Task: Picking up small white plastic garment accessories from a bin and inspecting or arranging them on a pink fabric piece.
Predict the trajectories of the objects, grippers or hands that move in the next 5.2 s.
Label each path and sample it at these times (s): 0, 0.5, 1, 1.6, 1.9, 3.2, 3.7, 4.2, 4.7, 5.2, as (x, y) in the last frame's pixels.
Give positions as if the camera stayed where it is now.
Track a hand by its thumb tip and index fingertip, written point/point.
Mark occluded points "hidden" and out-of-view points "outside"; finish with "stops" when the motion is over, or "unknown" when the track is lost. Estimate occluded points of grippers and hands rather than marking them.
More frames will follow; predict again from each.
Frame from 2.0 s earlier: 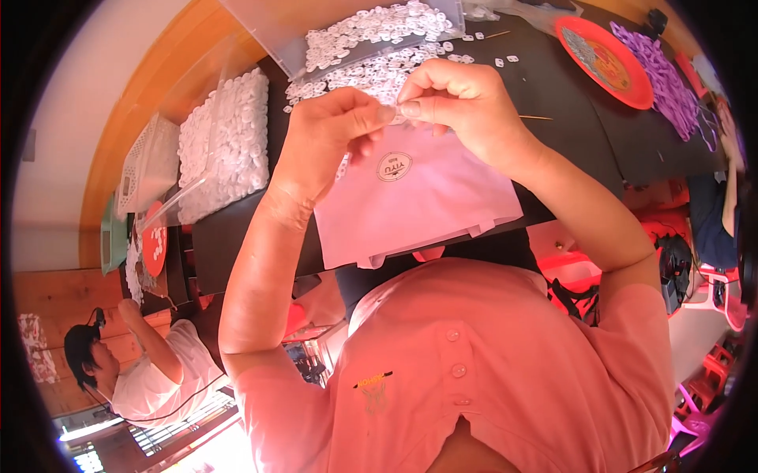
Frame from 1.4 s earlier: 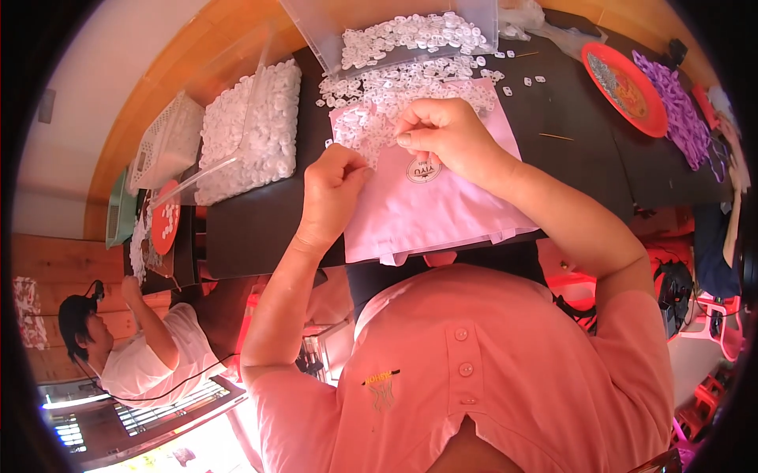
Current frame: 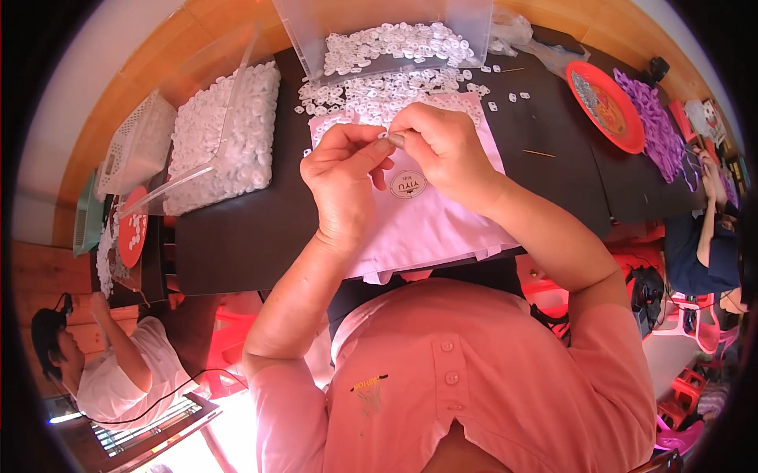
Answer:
small white plastic buckle cover: hidden hidden hidden hidden hidden (369, 139) (347, 164) (349, 160) (401, 113) (397, 120)
left hand: (384, 140)/(382, 133) (377, 128)/(385, 130) (392, 140)/(394, 144) (413, 159)/(412, 164) (432, 177)/(425, 178) (337, 119)/(343, 118) (326, 119)/(333, 117) (334, 120)/(341, 118) (373, 128)/(377, 131) (376, 131)/(380, 133)
right hand: (409, 134)/(402, 131) (416, 126)/(412, 124) (406, 140)/(410, 137) (394, 92)/(396, 90) (379, 89)/(379, 87) (379, 138)/(375, 132) (350, 166)/(343, 159) (360, 165)/(347, 154) (412, 115)/(399, 105) (408, 121)/(395, 112)

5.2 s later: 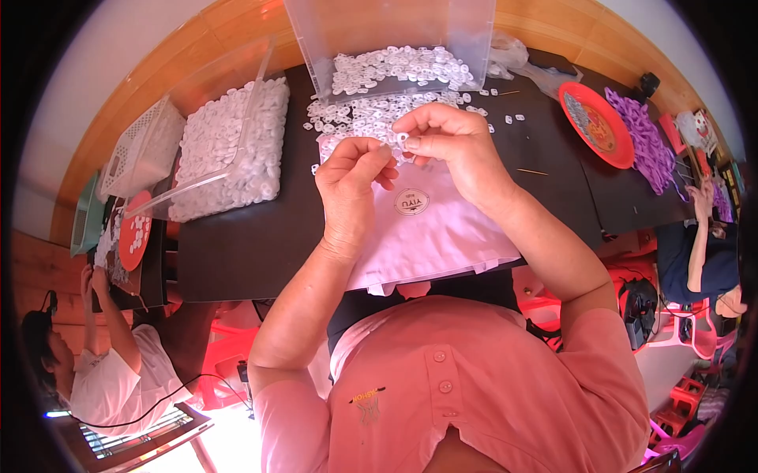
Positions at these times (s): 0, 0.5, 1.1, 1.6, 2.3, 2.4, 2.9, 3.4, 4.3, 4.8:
small white plastic buckle base: hidden (393, 150) (399, 159) (402, 164) (401, 176) (402, 176) (400, 183) (396, 189) (399, 167) (403, 170)
small white plastic buckle cover: (402, 140) (398, 142) (400, 153) (403, 158) (400, 170) (402, 171) (400, 179) (395, 186) (399, 164) (402, 167)
left hand: (382, 149)/(385, 151) (393, 159)/(388, 142) (400, 169)/(396, 145) (414, 175)/(402, 148) (420, 187)/(399, 164) (421, 188)/(398, 167) (427, 196)/(401, 174) (421, 201)/(394, 177) (413, 179)/(397, 159) (415, 182)/(399, 163)
right hand: (412, 140)/(400, 131) (409, 142)/(398, 134) (410, 144)/(408, 144) (408, 153)/(414, 161) (407, 162)/(414, 178) (407, 163)/(416, 179) (407, 174)/(415, 187) (406, 180)/(412, 192) (410, 155)/(412, 170) (411, 159)/(414, 172)

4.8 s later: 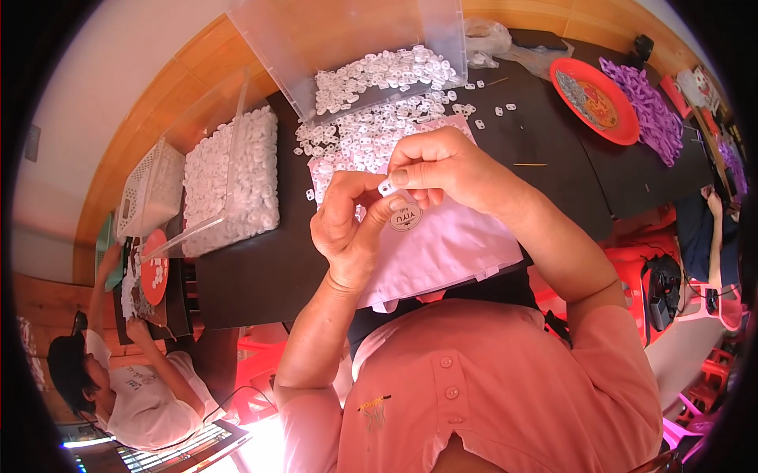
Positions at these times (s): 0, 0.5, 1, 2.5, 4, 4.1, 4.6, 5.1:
small white plastic buckle base: (387, 189) (387, 192) (366, 184) hidden hidden hidden hidden hidden
small white plastic buckle cover: (386, 186) (387, 189) (366, 182) hidden hidden hidden hidden hidden
left hand: (402, 198)/(382, 183) (404, 199)/(382, 188) (376, 192)/(355, 183) (411, 173)/(411, 171) (379, 146)/(383, 155) (379, 146)/(384, 156) (370, 192)/(364, 186) (373, 156)/(380, 163)
right hand: (392, 178)/(398, 189) (392, 184)/(402, 193) (391, 156)/(392, 170) (432, 93)/(434, 107) (397, 149)/(399, 145) (398, 146)/(400, 144) (398, 146)/(403, 149) (396, 151)/(400, 151)

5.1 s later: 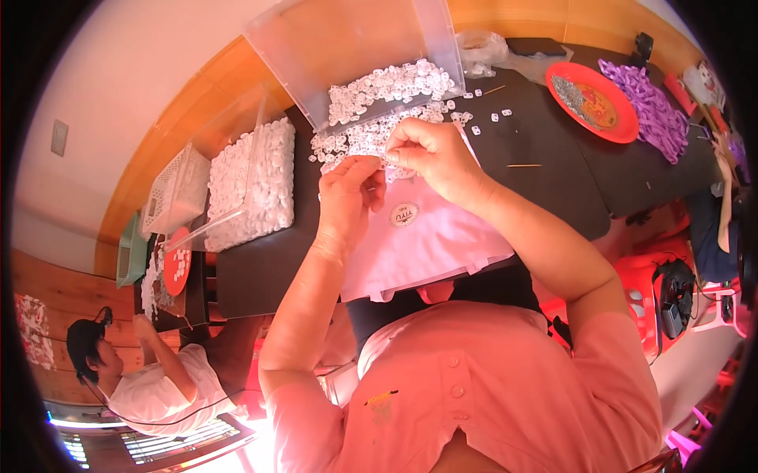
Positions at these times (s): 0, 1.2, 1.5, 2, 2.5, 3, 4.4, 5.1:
left hand: (373, 160)/(380, 167) (377, 170)/(381, 171) (380, 171)/(383, 172) (384, 176)/(385, 178) (384, 177)/(387, 182) (383, 172)/(388, 175) (420, 172)/(421, 166) (419, 174)/(419, 163)
right hand: (393, 155)/(397, 155) (398, 161)/(397, 158) (398, 162)/(396, 157) (397, 166)/(396, 162) (399, 173)/(393, 170) (399, 164)/(392, 161) (336, 189)/(328, 194) (338, 188)/(337, 190)

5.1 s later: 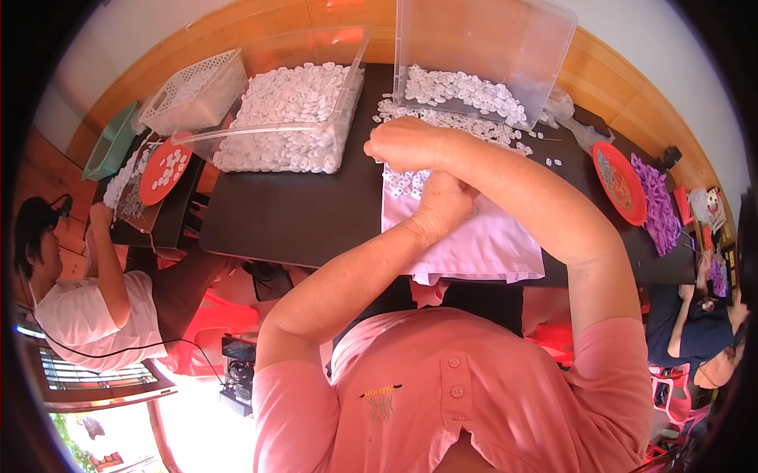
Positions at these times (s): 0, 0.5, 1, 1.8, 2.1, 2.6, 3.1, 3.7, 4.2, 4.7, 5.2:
small white plastic buckle base: hidden hidden hidden hidden hidden hidden (468, 158) (471, 167) (471, 168) (472, 178) (471, 186)
small white plastic buckle cover: hidden (427, 102) (438, 181) (474, 147) (471, 149) (472, 150) (473, 152) (472, 163) (473, 164) (473, 173) (472, 183)
left hand: (479, 181)/(480, 171) (469, 172)/(469, 175) (443, 144)/(449, 147) (454, 153)/(453, 155) (453, 154)/(452, 156) (455, 156)/(454, 158) (465, 163)/(463, 155) (473, 178)/(472, 154) (475, 183)/(471, 156) (480, 192)/(471, 167) (486, 203)/(475, 177)
right hand: (395, 159)/(391, 160) (436, 112)/(427, 100) (440, 188)/(445, 187) (480, 148)/(475, 150) (477, 150)/(474, 152) (479, 152)/(473, 154) (483, 151)/(476, 153) (483, 158)/(477, 164) (483, 162)/(481, 176) (482, 171)/(479, 184) (481, 180)/(479, 194)

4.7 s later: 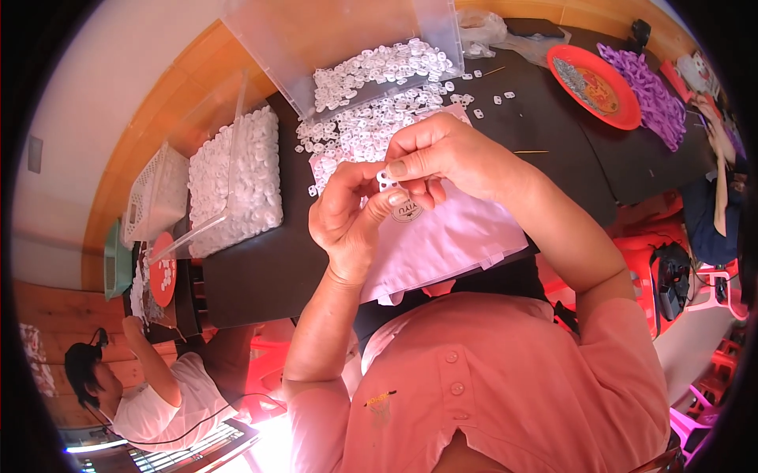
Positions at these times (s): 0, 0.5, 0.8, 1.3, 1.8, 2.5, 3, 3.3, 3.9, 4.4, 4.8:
small white plastic buckle base: (386, 182) (382, 196) (371, 180) hidden hidden hidden hidden hidden hidden hidden hidden
small white plastic buckle cover: (385, 176) (383, 192) (371, 176) hidden hidden hidden hidden hidden hidden hidden hidden
left hand: (403, 191)/(382, 169) (407, 206)/(383, 184) (387, 186)/(369, 172) (224, 154)/(209, 140) (412, 174)/(408, 163) (374, 160)/(381, 159) (380, 162)/(376, 152) (379, 168)/(372, 156) (389, 178)/(390, 179) (383, 178)/(381, 179) (379, 176)/(378, 177)
right hand: (390, 170)/(398, 183) (390, 184)/(399, 197) (384, 163)/(390, 183) (415, 99)/(417, 120) (421, 90)/(420, 113) (398, 148)/(399, 145) (396, 162)/(397, 156) (400, 169)/(402, 165) (400, 167)/(400, 161) stops

